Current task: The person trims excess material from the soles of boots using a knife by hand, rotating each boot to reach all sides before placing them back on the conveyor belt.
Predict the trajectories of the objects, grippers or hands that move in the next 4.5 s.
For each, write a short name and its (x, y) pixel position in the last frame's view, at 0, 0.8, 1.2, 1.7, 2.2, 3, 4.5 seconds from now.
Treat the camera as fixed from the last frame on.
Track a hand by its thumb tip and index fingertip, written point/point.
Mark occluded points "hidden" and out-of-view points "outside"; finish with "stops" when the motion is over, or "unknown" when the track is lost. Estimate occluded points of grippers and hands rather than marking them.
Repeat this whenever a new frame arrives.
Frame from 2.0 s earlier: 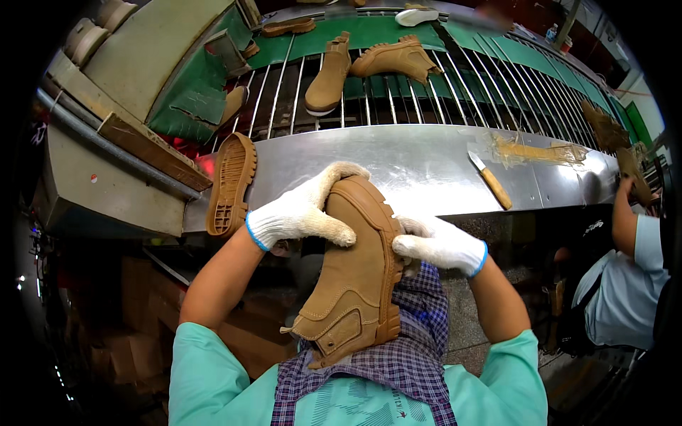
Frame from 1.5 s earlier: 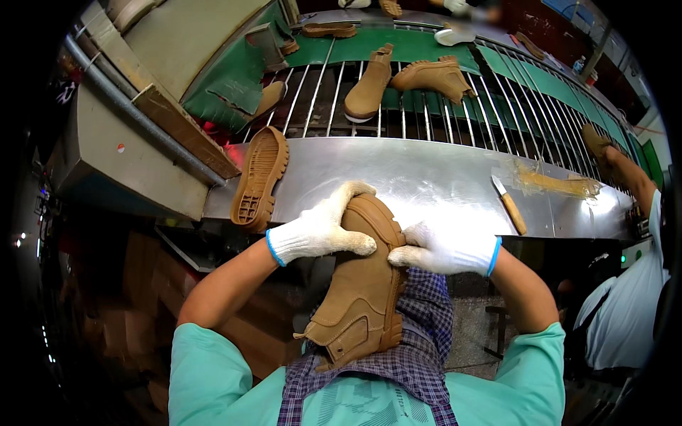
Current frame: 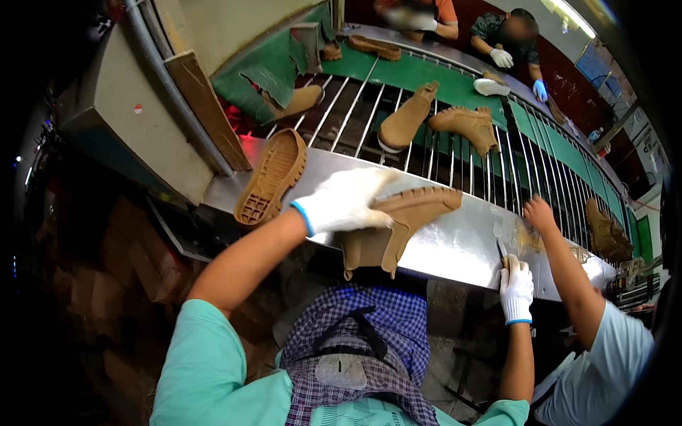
tan boot with lugged sole: (396, 224) (391, 219) (394, 220) (390, 216) (400, 209) (381, 222) (473, 120)
wooden-handled knife: (504, 257) (405, 228) (428, 212) (391, 243) (386, 231) (481, 241) (481, 241)
tan boot upper: (407, 119) (407, 119) (407, 119) (407, 119) (407, 119) (407, 119) (422, 116)
left hand: (387, 221)/(390, 174) (368, 237)/(379, 190) (361, 238)/(379, 203) (348, 244)/(355, 195) (348, 241)/(361, 209) (427, 205)/(417, 164) (430, 135)/(410, 105)
right hand: (504, 275)/(511, 257) (406, 239)/(415, 237) (423, 226)/(438, 223) (391, 261)/(402, 249) (388, 246)/(402, 244) (419, 250)/(428, 238) (406, 247)/(411, 244)

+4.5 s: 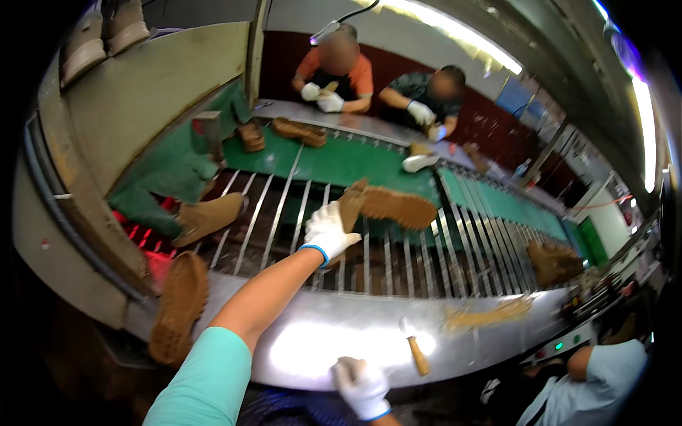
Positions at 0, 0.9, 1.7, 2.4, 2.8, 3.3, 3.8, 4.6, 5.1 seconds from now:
wooden-handled knife: (416, 348) (416, 348) (416, 348) (416, 348) (416, 348) (416, 348) (416, 348) (416, 348) (435, 337)
tan boot upper: (348, 213) (368, 421) (389, 415) outside outside outside outside (354, 409) (322, 409)
brown rubber lugged sole: (178, 308) (182, 294) (335, 390) (323, 413) (324, 412) (316, 418) (319, 417) (327, 365) (341, 370)
left hand: (356, 239)/(335, 205) (257, 293)/(263, 258) (323, 414)/(348, 362) (351, 387)/(368, 393) (361, 385)/(375, 381) (367, 398)/(382, 394) (372, 400)/(382, 397) (367, 346)/(379, 342) (340, 357)/(340, 354)
right hand: (339, 365)/(345, 361) (385, 387)/(346, 391) (414, 407)/(379, 400) outside outside outside outside (376, 408)/(358, 406) (436, 350)/(445, 332)

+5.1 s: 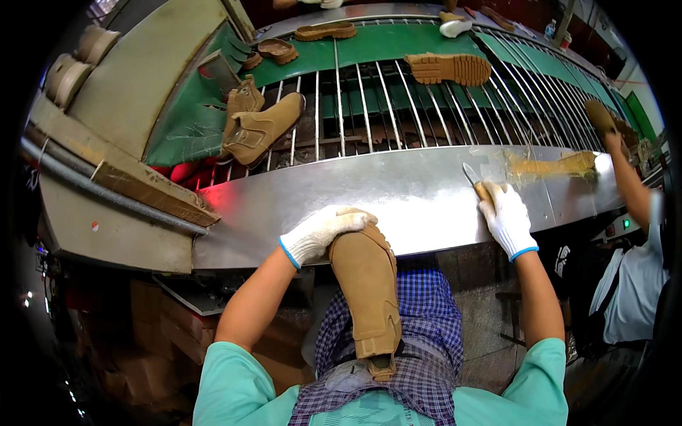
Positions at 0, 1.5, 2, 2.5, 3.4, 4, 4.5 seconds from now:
wooden-handled knife: (478, 187) (357, 204) (393, 269) (382, 264) (386, 258) (380, 256) (464, 207)
tan boot upper: (369, 293) (360, 306) (348, 308) (361, 306) (362, 308) (359, 310) (356, 302)
brown rubber lugged sole: (384, 245) (341, 242) (312, 297) (322, 293) (329, 301) (326, 301) (321, 292)
left hand: (366, 221)/(374, 222) (342, 214)/(360, 212) (347, 219)/(362, 223) (372, 216)/(379, 223) (367, 218)/(376, 226) (363, 227)/(370, 228) (333, 220)/(346, 223)
right hand: (484, 205)/(489, 181) (344, 222)/(364, 199) (378, 280)/(382, 270) (384, 279)/(396, 262) (385, 271)/(394, 261) (378, 271)/(384, 260) (454, 221)/(466, 202)

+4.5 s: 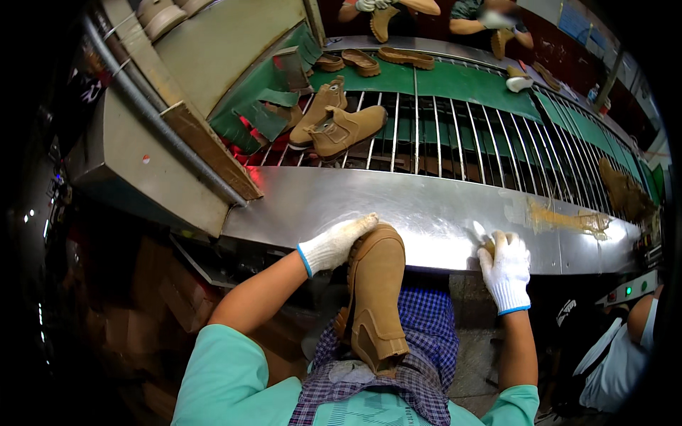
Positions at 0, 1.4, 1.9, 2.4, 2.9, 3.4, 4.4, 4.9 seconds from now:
tan boot upper: (378, 298) (368, 199) (377, 214) (411, 218) (427, 211) (470, 203) (441, 301) (416, 318)
brown rubber lugged sole: (350, 282) (428, 168) (417, 188) (473, 194) (458, 194) (488, 193) (471, 291) (449, 306)
left hand: (380, 220)/(387, 229) (362, 221)/(350, 175) (383, 248)/(359, 185) (396, 256)/(388, 188) (417, 250)/(405, 187) (433, 245)/(426, 202) (430, 348)/(447, 335) (392, 378)/(411, 373)
right hand: (477, 249)/(491, 236) (447, 165)/(413, 141) (432, 249)/(425, 147) (510, 215)/(482, 144) (479, 225)/(471, 160) (500, 213)/(495, 169) (471, 354)/(493, 332) (437, 364)/(455, 353)

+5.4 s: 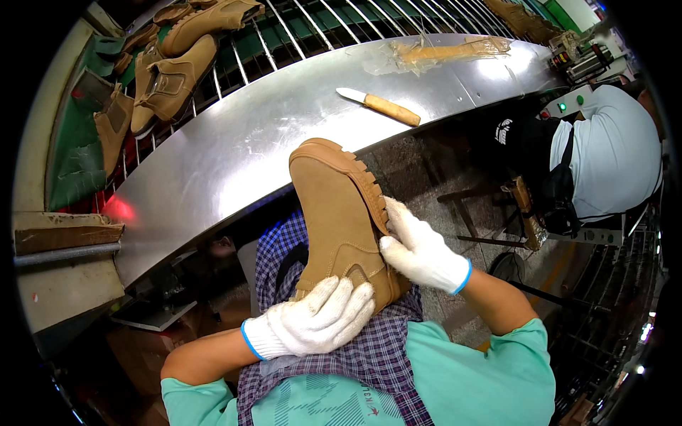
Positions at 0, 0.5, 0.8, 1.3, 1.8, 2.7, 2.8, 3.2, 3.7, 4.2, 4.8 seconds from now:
wooden-handled knife: (382, 106) (382, 106) (382, 106) (382, 106) (382, 106) (382, 106) (382, 106) (382, 106) (382, 106) (367, 104) (259, 188)
tan boot upper: (339, 229) (334, 237) (330, 233) (323, 233) (324, 231) (316, 233) (316, 234) (314, 232) (308, 235) (155, 173) (202, 223)
brown rubber lugged sole: (369, 194) (364, 199) (360, 199) (352, 197) (357, 201) (350, 205) (350, 204) (343, 196) (339, 204) (175, 135) (187, 184)
left hand: (349, 316)/(365, 303) (343, 318)/(360, 305) (337, 315)/(355, 301) (340, 313)/(357, 298) (340, 316)/(358, 297) (328, 317)/(345, 304) (328, 317)/(345, 304) (330, 315)/(347, 303) (326, 318)/(341, 307) (133, 185)/(134, 174) (203, 243)/(152, 227)
right hand: (379, 243)/(381, 196) (384, 273)/(388, 225) (373, 257)/(369, 228) (363, 250)/(379, 241) (357, 175)/(350, 168) (364, 251)/(369, 209) (364, 245)/(368, 206) (335, 207)/(354, 206) (329, 229)/(359, 203) (382, 116)/(384, 95) (264, 202)/(250, 175)

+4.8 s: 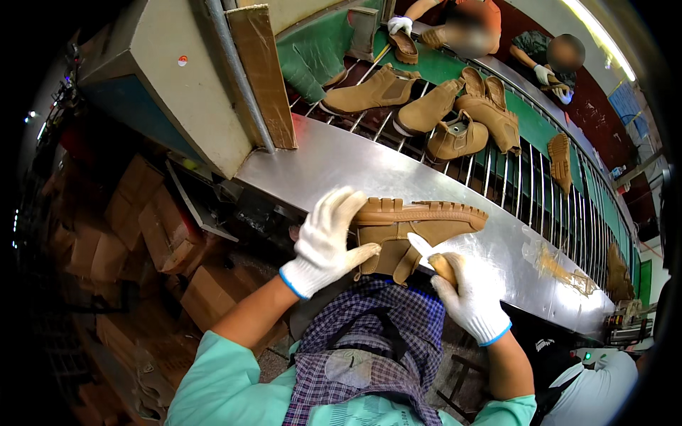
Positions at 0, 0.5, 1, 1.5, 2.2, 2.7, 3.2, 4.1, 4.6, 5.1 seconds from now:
wooden-handled knife: (435, 260) (405, 235) (385, 231) (433, 221) (435, 226) (444, 239) (471, 231) (495, 229) (511, 248) hidden
tan boot upper: (396, 243) (404, 237) (406, 232) (396, 233) (396, 228) (395, 226) (392, 220) (384, 218) (430, 171) (461, 178)
brown rubber lugged sole: (418, 213) (423, 209) (419, 209) (421, 194) (428, 194) (427, 190) (428, 192) (397, 191) (458, 148) (487, 165)
left hand: (374, 250)/(360, 198) (381, 242)/(384, 186) (369, 231)/(378, 183) (377, 234)/(385, 197) (388, 230)/(405, 188) (388, 227)/(409, 191) (405, 224)/(418, 172) (337, 228)/(310, 182) (438, 165)/(406, 108) (480, 165)/(468, 116)
right hand: (443, 276)/(449, 253) (411, 246)/(401, 255) (377, 238)/(378, 244) (428, 232)/(421, 240) (431, 242)/(435, 242) (436, 253)/(443, 247) (453, 239)/(459, 232) (473, 242)/(493, 211) (450, 195)/(462, 171) (498, 135)/(493, 124)

